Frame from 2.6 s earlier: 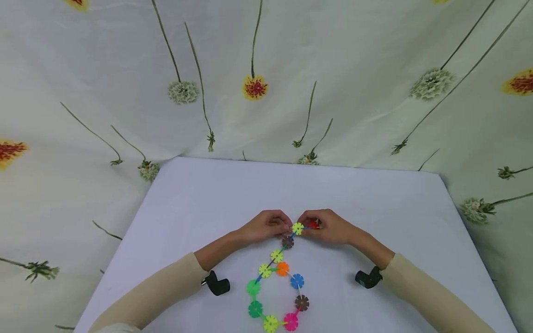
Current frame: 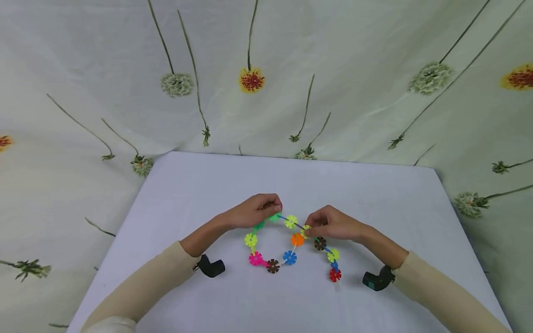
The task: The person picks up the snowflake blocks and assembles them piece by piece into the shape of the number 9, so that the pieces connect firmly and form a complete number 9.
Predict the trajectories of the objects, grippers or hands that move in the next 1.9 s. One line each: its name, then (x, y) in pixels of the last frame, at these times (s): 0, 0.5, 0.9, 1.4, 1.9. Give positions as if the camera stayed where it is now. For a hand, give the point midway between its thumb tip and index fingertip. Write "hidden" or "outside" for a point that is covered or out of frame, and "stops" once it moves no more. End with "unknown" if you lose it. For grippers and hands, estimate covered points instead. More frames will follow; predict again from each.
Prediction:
multicolored snowflake block number 9: (298, 240) (306, 237) (314, 222) (321, 209) (313, 203)
left hand: (270, 211) (279, 198) (265, 200) (275, 205) (273, 189)
right hand: (295, 233) (300, 233) (308, 219) (316, 208) (312, 206)

